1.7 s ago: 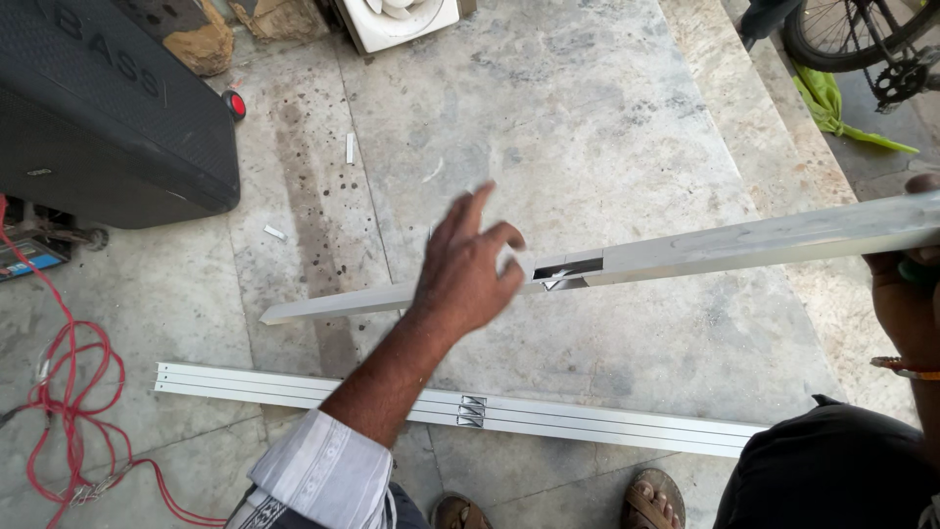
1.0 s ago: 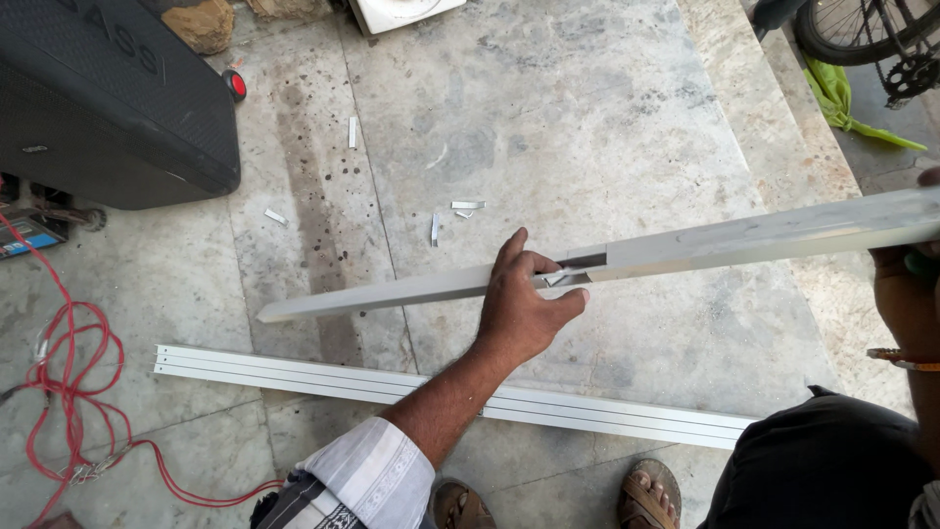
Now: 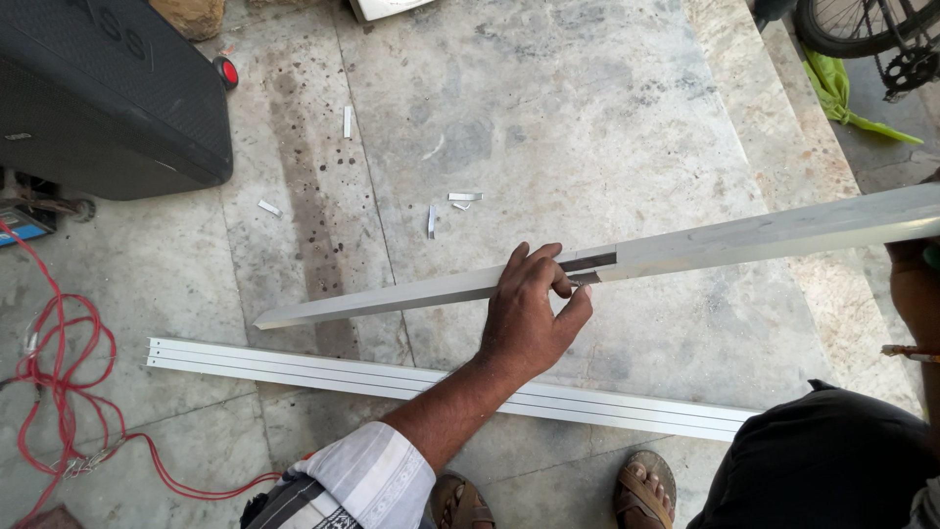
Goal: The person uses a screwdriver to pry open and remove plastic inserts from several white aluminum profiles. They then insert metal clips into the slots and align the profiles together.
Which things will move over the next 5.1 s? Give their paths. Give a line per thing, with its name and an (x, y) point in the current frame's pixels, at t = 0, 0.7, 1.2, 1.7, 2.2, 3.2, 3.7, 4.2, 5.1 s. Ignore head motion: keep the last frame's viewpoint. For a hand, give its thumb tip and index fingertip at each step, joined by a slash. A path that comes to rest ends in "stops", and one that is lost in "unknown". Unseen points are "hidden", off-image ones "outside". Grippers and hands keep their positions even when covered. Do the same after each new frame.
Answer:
white aluminum profile: (583, 269) (559, 266) (562, 274) (577, 262) (601, 254) (508, 325) (521, 327) stops
white aluminum profile: (470, 382) (470, 382) (470, 382) (470, 382) (470, 382) (470, 382) (473, 383) (517, 364) (646, 347)
green-handled screwdriver: (931, 257) (906, 259) (896, 262) (901, 254) hidden hidden hidden hidden (877, 272)
small white cut-out strip: (573, 287) (562, 275) (564, 283) (553, 264) hidden hidden hidden hidden (439, 139)
left hand: (585, 292)/(563, 293) (562, 284)/(551, 294) (561, 294)/(550, 304) (536, 255)/(530, 265) (504, 292)/(498, 244) (496, 320)/(515, 309) (473, 376)/(474, 371) (517, 354)/(520, 349) (617, 365)/(625, 325)
right hand: outside/(922, 221) (938, 195)/(907, 219) outside/(914, 216) (911, 205)/(889, 210) (875, 209)/(857, 207) unknown

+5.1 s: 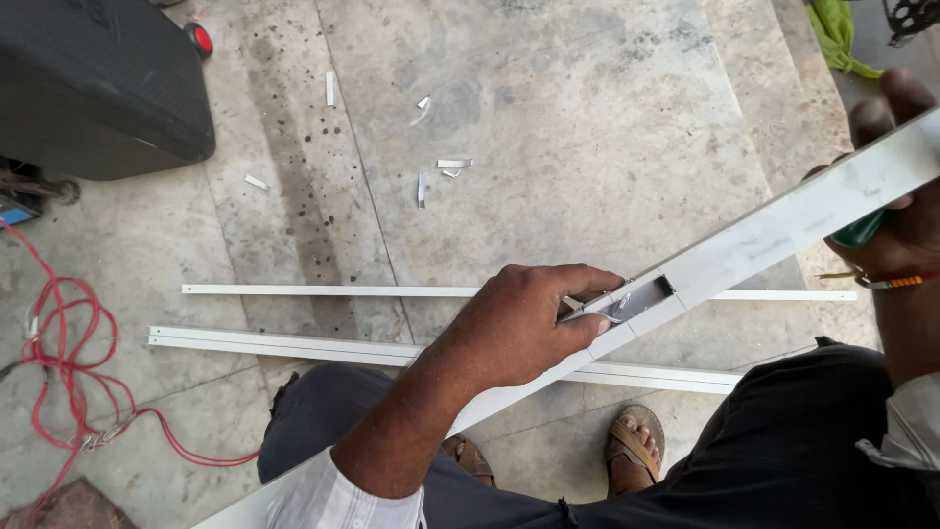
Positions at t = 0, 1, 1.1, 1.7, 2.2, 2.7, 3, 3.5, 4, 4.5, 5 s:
white aluminum profile: (624, 304) (619, 308) (612, 309) (610, 310) (596, 311) (590, 306) (596, 305) (597, 303) (587, 303) (615, 358) (587, 349)
green-handled screwdriver: (861, 223) (876, 232) (873, 234) (890, 190) (882, 146) (867, 143) (870, 140) (864, 144) (865, 141) (888, 173) (850, 148)
small white cut-out strip: (590, 310) (590, 314) (587, 315) (584, 313) (572, 306) (569, 305) (580, 306) (583, 298) (503, 94) stops
left hand: (602, 324)/(610, 285) (579, 335)/(590, 303) (580, 334)/(586, 303) (573, 333)/(576, 305) (574, 322)/(557, 303) (570, 319)/(555, 303) (571, 314)/(557, 304) (583, 306)/(562, 308) (562, 290)/(541, 269) (581, 373)/(599, 351) (593, 351)/(569, 327)
right hand: (872, 150)/(854, 120) (906, 145)/(893, 158) (902, 145)/(890, 162) (894, 150)/(868, 165) (868, 153)/(840, 163) (851, 151)/(822, 163) (854, 151)/(824, 164) (847, 151)/(818, 175) (855, 151)/(824, 159) (893, 161)/(881, 185) (838, 167)/(820, 175)

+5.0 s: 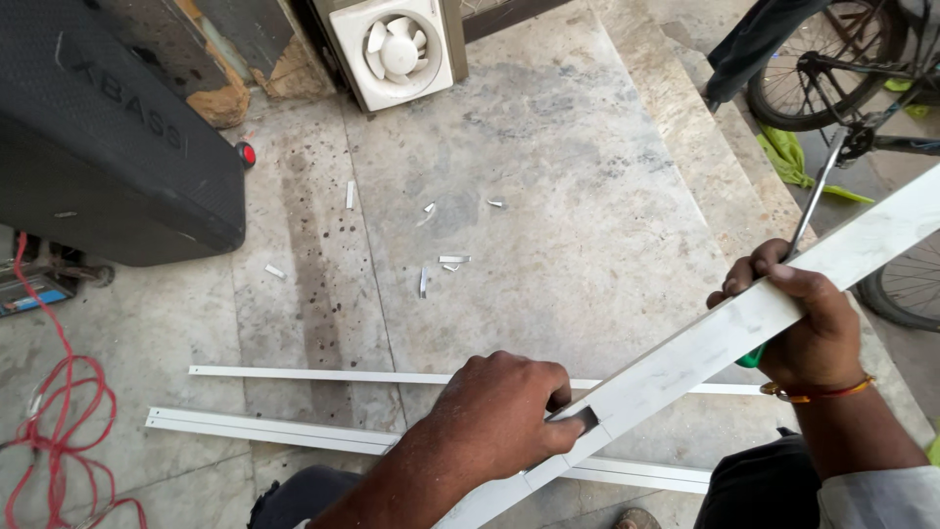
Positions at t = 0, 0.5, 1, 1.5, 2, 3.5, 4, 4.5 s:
white aluminum profile: (566, 432) (561, 427) (572, 431) (586, 466) (575, 465) (508, 353) (517, 393) (522, 371)
green-handled screwdriver: (790, 256) (773, 254) (779, 261) (777, 268) (744, 269) (796, 312) (705, 401) (632, 458)
left hand: (577, 437)/(555, 414) (549, 434)/(539, 410) (551, 432)/(525, 438) (542, 466)/(519, 460) (524, 461)/(511, 448) (469, 373)/(480, 353) (481, 401)/(484, 392) (470, 399)/(472, 387)
right hand: (783, 271)/(771, 278) (761, 270)/(747, 272) (767, 282)/(751, 279) (767, 294)/(749, 286) (735, 293)/(720, 290) (749, 370)/(749, 313) (704, 415)/(707, 402) (636, 470)/(633, 451)

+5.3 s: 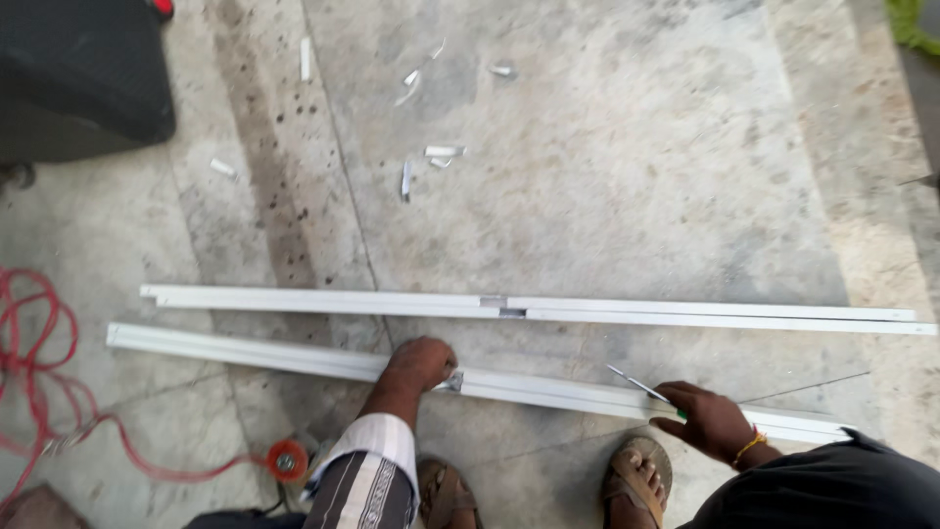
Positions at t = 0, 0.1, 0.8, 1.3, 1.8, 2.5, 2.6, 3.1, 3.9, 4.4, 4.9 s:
white aluminum profile: (446, 379) (453, 369) (454, 364) (469, 362) (566, 376) (679, 489) (682, 489) (692, 515) (702, 523) outside (667, 508)
green-handled screwdriver: (661, 398) (662, 395) (668, 382) (714, 350) outside (750, 367) (754, 371) (765, 390) (830, 392) (925, 484) (800, 520)
left hand: (449, 372)/(452, 367) (449, 368)/(450, 364) (446, 357)/(443, 355) (457, 364)/(452, 343) (529, 365)/(526, 336) (602, 425)/(605, 388) (607, 425)/(613, 382) (605, 437)/(603, 404) (646, 452)/(637, 423) (651, 474)/(646, 399) (657, 501)/(617, 409)
right hand: (651, 419)/(649, 384) (653, 416)/(654, 379) (651, 392)/(658, 381) (705, 366)/(715, 363) (867, 276)/(868, 222) (764, 433)/(741, 345) (766, 435)/(741, 349) (787, 457)/(757, 366) (831, 472)/(814, 365) outside/(884, 447) outside

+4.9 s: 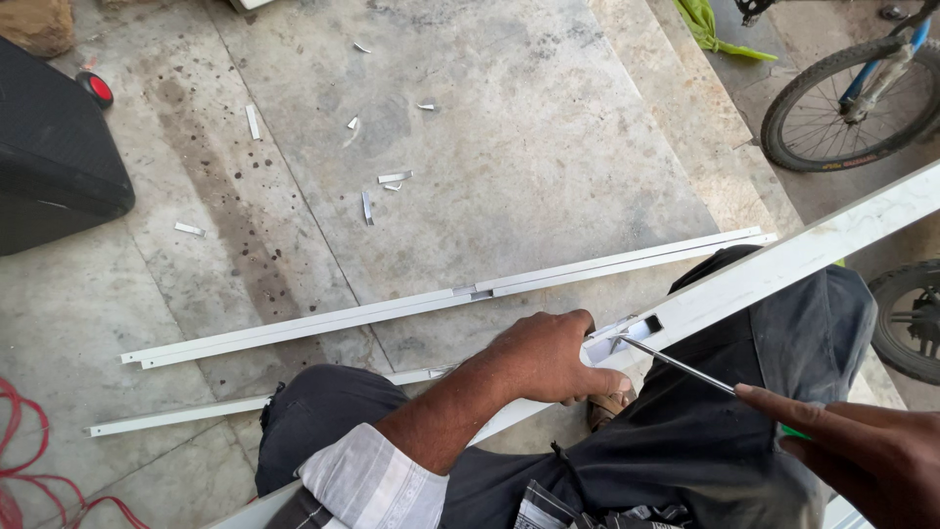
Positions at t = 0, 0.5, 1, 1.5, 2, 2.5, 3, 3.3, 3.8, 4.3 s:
white aluminum profile: (623, 338) (622, 338) (623, 336) (621, 334) (612, 335) (601, 341) (625, 349) (630, 354) (633, 361) (639, 365)
green-handled screwdriver: (727, 389) (723, 391) (706, 397) (683, 382) (704, 255) (682, 275) (753, 316) (769, 376) (771, 362) (775, 356)
small white cut-out strip: hidden hidden (605, 329) (601, 317) (612, 315) (523, 279) (473, 258) stops
left hand: (625, 388)/(582, 343) (624, 388)/(576, 347) (628, 383)/(574, 341) (630, 369)/(580, 331) (605, 312)/(590, 324) (511, 280)/(496, 300) (607, 411)/(576, 345) (611, 419)/(577, 356) (611, 428)/(578, 366) (616, 430)/(583, 371)
right hand: (790, 457)/(744, 390) (787, 462)/(744, 400) (775, 470)/(725, 422) (734, 455)/(704, 402) (712, 328)/(724, 265) (675, 340)/(689, 267) (765, 370)/(746, 313) (798, 430)/(759, 385) (812, 378)/(765, 352) (816, 370)/(771, 348)

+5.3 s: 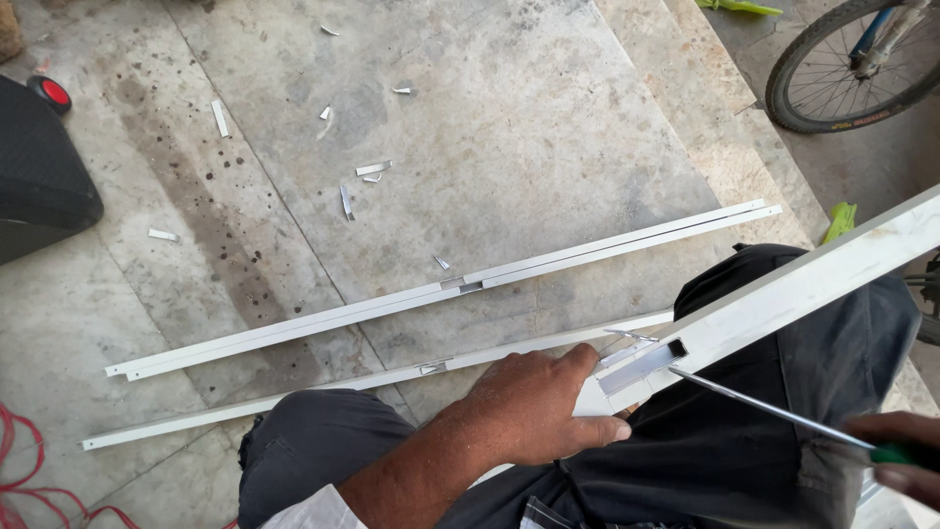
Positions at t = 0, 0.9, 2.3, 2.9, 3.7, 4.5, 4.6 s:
white aluminum profile: (640, 367) (649, 396) (660, 396) (638, 341) (478, 315) (476, 304) (476, 304)
white aluminum profile: (433, 367) (433, 367) (433, 367) (433, 367) (433, 367) (474, 369) (491, 342)
green-handled screwdriver: (822, 429) (768, 308) (777, 303) (752, 261) (624, 278) (700, 234) hidden
small white cut-out strip: (629, 335) (643, 365) (617, 361) (484, 85) hidden hidden hidden
left hand: (624, 439)/(584, 374) (615, 365)/(627, 355) (588, 363)/(579, 359) (531, 444)/(527, 379) (418, 334)/(419, 326) (439, 394)/(444, 372) (452, 374)/(455, 344)
right hand: (807, 452)/(785, 403) (777, 370)/(769, 297) (783, 370)/(779, 295) (760, 323)/(765, 261) (633, 295)/(635, 279) (686, 261)/(692, 248) (710, 244)/(715, 231)

